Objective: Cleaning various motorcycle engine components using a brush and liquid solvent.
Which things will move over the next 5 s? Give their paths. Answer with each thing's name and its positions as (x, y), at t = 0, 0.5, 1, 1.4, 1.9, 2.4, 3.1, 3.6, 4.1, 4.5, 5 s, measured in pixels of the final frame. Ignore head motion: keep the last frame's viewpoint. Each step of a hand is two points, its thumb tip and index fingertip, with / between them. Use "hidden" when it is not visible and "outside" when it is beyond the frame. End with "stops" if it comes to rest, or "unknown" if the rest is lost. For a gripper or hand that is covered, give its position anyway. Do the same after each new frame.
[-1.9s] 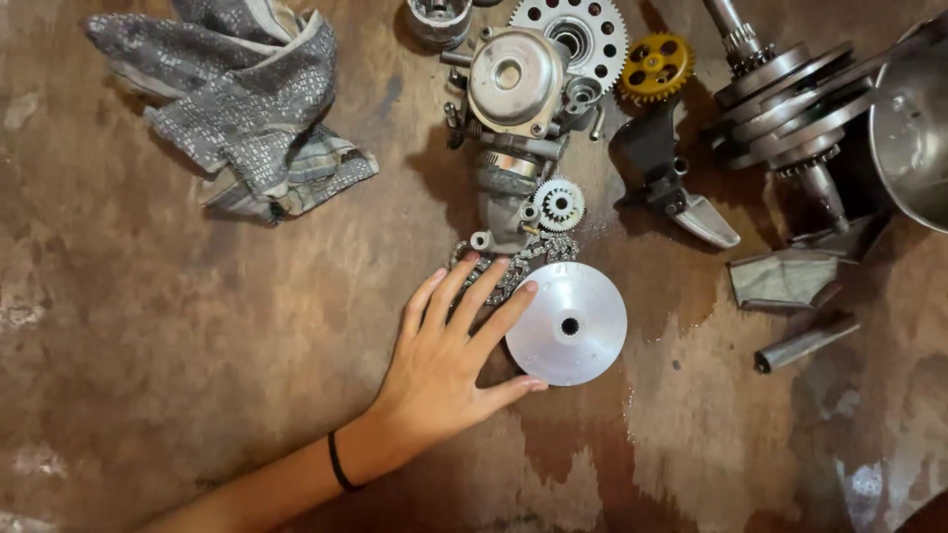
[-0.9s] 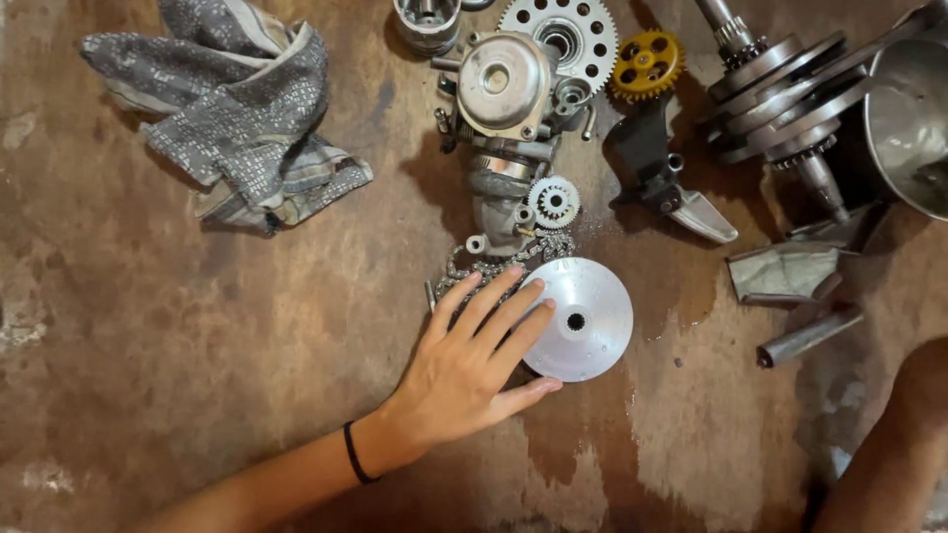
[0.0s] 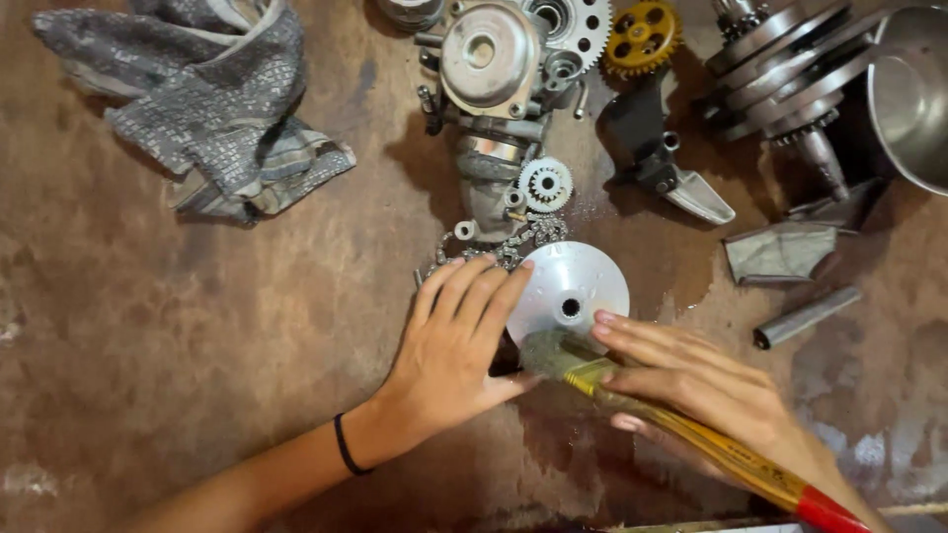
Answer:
yellow paintbrush with red tip: (689, 431) (673, 433) (710, 305) (593, 404) (583, 357) (568, 423) (625, 362) (649, 374) (641, 387) (644, 341) (652, 376)
left hand: (539, 378)/(522, 272) (540, 371)/(525, 256) (544, 370)/(526, 255) (547, 377)/(517, 255) stops
right hand: (615, 411)/(611, 369) (610, 398)/(606, 359) (631, 308)/(633, 274) (587, 339)/(576, 332) (569, 353)/(545, 311) (553, 413)/(531, 375) (595, 377)/(556, 333) (605, 379)/(569, 349) (597, 377)/(562, 355) (609, 350)/(574, 318) (603, 364)/(561, 345)

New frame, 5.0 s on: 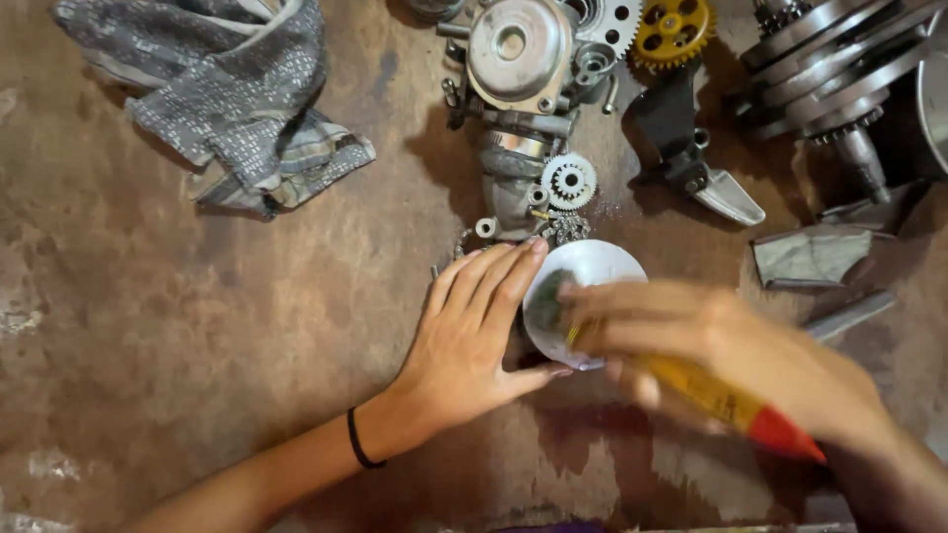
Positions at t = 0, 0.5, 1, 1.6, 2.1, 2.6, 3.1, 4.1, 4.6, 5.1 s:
yellow paintbrush with red tip: (677, 376) (675, 404) (660, 393) (678, 424) (730, 438) (756, 354) (754, 297) (719, 388) (702, 428) (724, 401)
left hand: (557, 367)/(535, 244) (560, 371)/(537, 248) (556, 373)/(535, 244) (555, 374)/(542, 250) (560, 391)/(557, 264) (564, 367)/(547, 259) (567, 369)/(549, 260) unknown
right hand: (624, 362)/(582, 341) (625, 377)/(604, 358) (640, 374)/(616, 359) (659, 414)/(647, 412) (710, 434)/(660, 423) (688, 362)/(661, 363) (672, 315)/(662, 262) (650, 355)/(649, 309) (638, 392)/(634, 342) (647, 378)/(643, 340)

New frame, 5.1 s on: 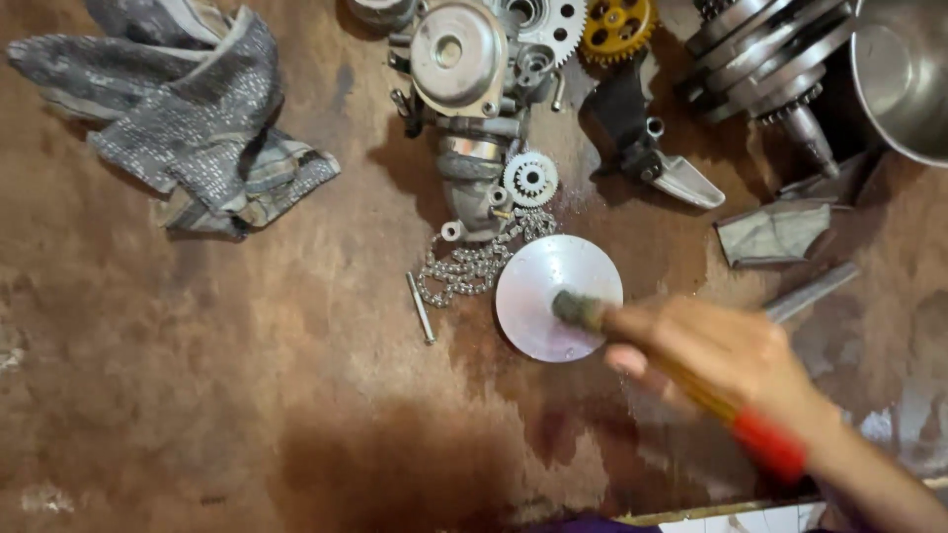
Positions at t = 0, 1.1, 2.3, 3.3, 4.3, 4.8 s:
yellow paintbrush with red tip: (681, 381) (709, 367) (588, 430) (684, 424) (675, 413) (612, 450)
grey patterned cloth rag: (182, 118) (159, 106) (109, 124) stops
right hand: (609, 367)/(601, 330) (625, 369)/(622, 329) (571, 412)/(544, 369) (610, 439)/(593, 417) (611, 381)/(609, 342) (577, 389)/(589, 368)

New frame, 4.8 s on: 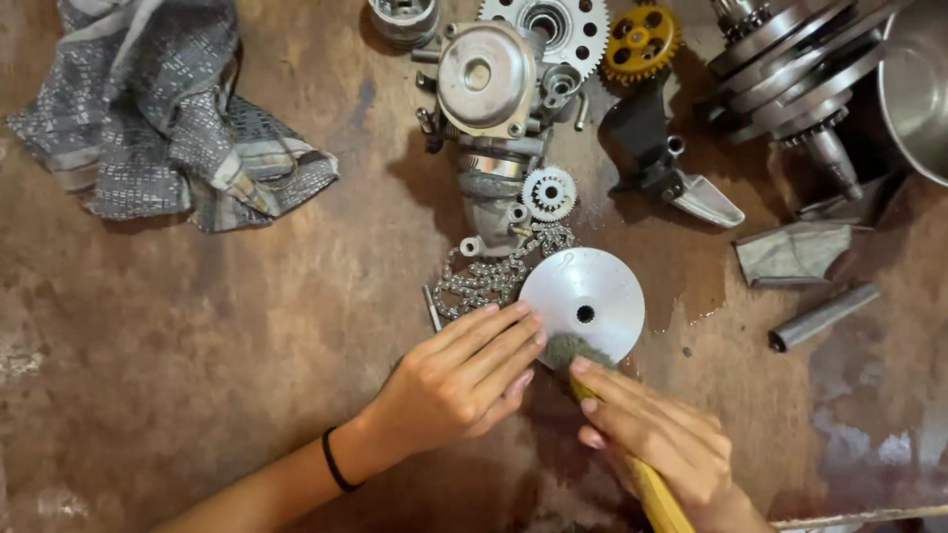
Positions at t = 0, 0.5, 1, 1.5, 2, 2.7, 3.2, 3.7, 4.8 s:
yellow paintbrush with red tip: (634, 462) (691, 429) (769, 340) (732, 356) (630, 351) (666, 330) (697, 351) (653, 391) (697, 331)
left hand: (518, 370)/(532, 331) (516, 364)/(526, 330) (516, 362)/(525, 332) (514, 358)/(524, 328) (517, 363)/(522, 337) (517, 352)/(524, 320) (516, 347)/(518, 320) stops
right hand: (599, 398)/(613, 379) (634, 376)/(628, 364) (665, 341)/(661, 342) (655, 322)/(653, 295) (613, 298)/(601, 286) (629, 353)/(609, 325) (632, 352)/(630, 335) (635, 356)/(636, 349) (629, 302)/(621, 288)

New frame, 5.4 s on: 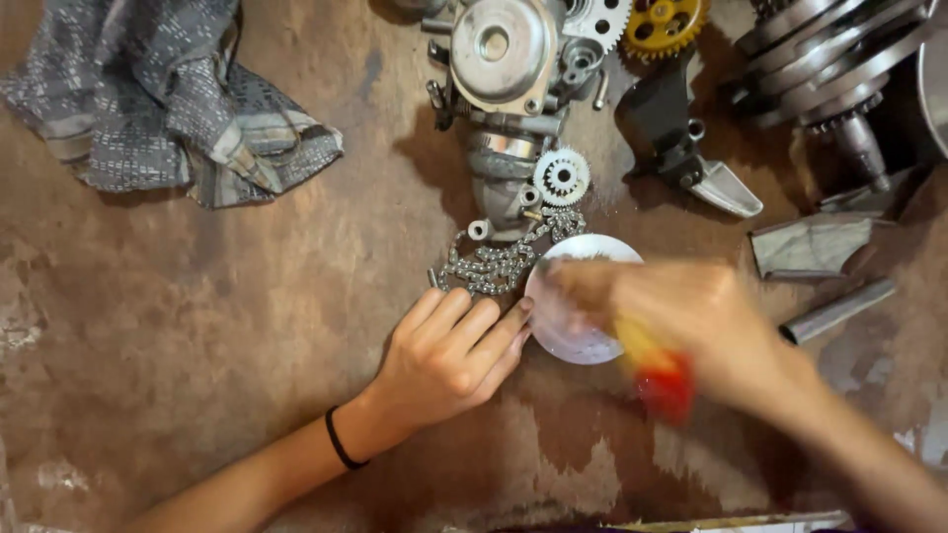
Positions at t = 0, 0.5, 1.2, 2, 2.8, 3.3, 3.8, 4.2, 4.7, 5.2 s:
yellow paintbrush with red tip: (630, 338) (723, 348) (707, 423) (762, 357) (666, 437) (593, 454) (660, 407) (688, 371) (636, 320) (568, 430)
left hand: (516, 335)/(524, 302) (520, 336)/(523, 306) (518, 332)/(523, 303) (517, 331)/(523, 300) (520, 333)/(525, 303) (523, 335)/(526, 303) (526, 339)/(523, 301) (542, 378)/(549, 334) (550, 434)/(573, 386) (546, 445)/(554, 407)
right hand: (606, 292)/(597, 279) (619, 364)/(627, 342) (633, 365)/(630, 324) (634, 363)/(644, 327) (618, 379)/(605, 325) (583, 397)/(603, 379) (595, 382)/(602, 359) (639, 317)/(643, 295) (606, 318)/(601, 302) (582, 376)/(559, 352)

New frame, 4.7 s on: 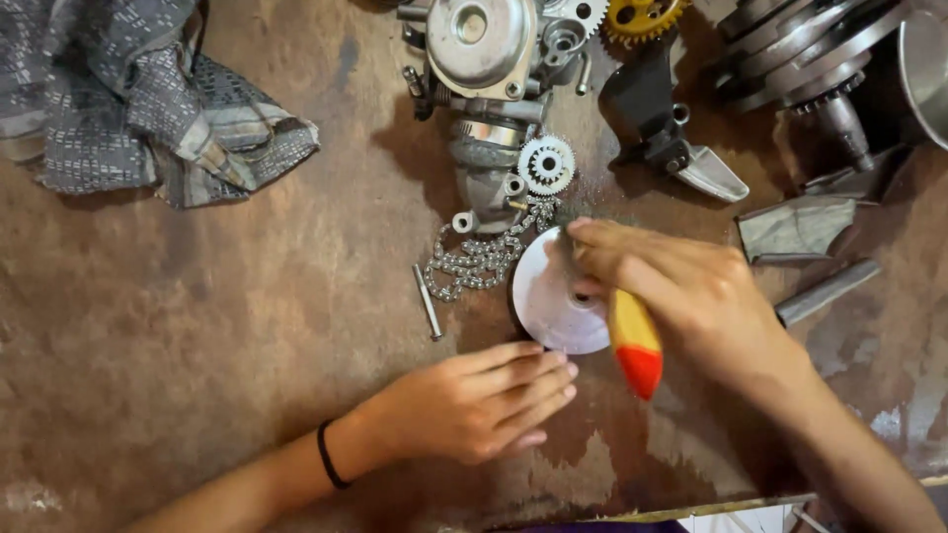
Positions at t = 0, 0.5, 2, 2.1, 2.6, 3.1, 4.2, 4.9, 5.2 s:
yellow paintbrush with red tip: (625, 311) (560, 425) (632, 389) (643, 330) (574, 315) (563, 385) (549, 425) (678, 426) (667, 443)
left hand: (543, 428)/(564, 379) (539, 440)/(545, 401) (542, 433)/(564, 373) (543, 433)/(567, 372) (561, 444)/(555, 388) (557, 460)/(547, 402) (547, 449)/(554, 397) (524, 375)/(535, 331) (522, 342)/(535, 296)
right hand: (595, 310)/(590, 293) (572, 369)/(548, 346) (611, 351)/(600, 342) (614, 338)/(612, 326) (581, 312)/(551, 298) (572, 334)/(553, 319) (583, 361)/(555, 347) (599, 387)/(606, 355) (596, 385)/(607, 354)

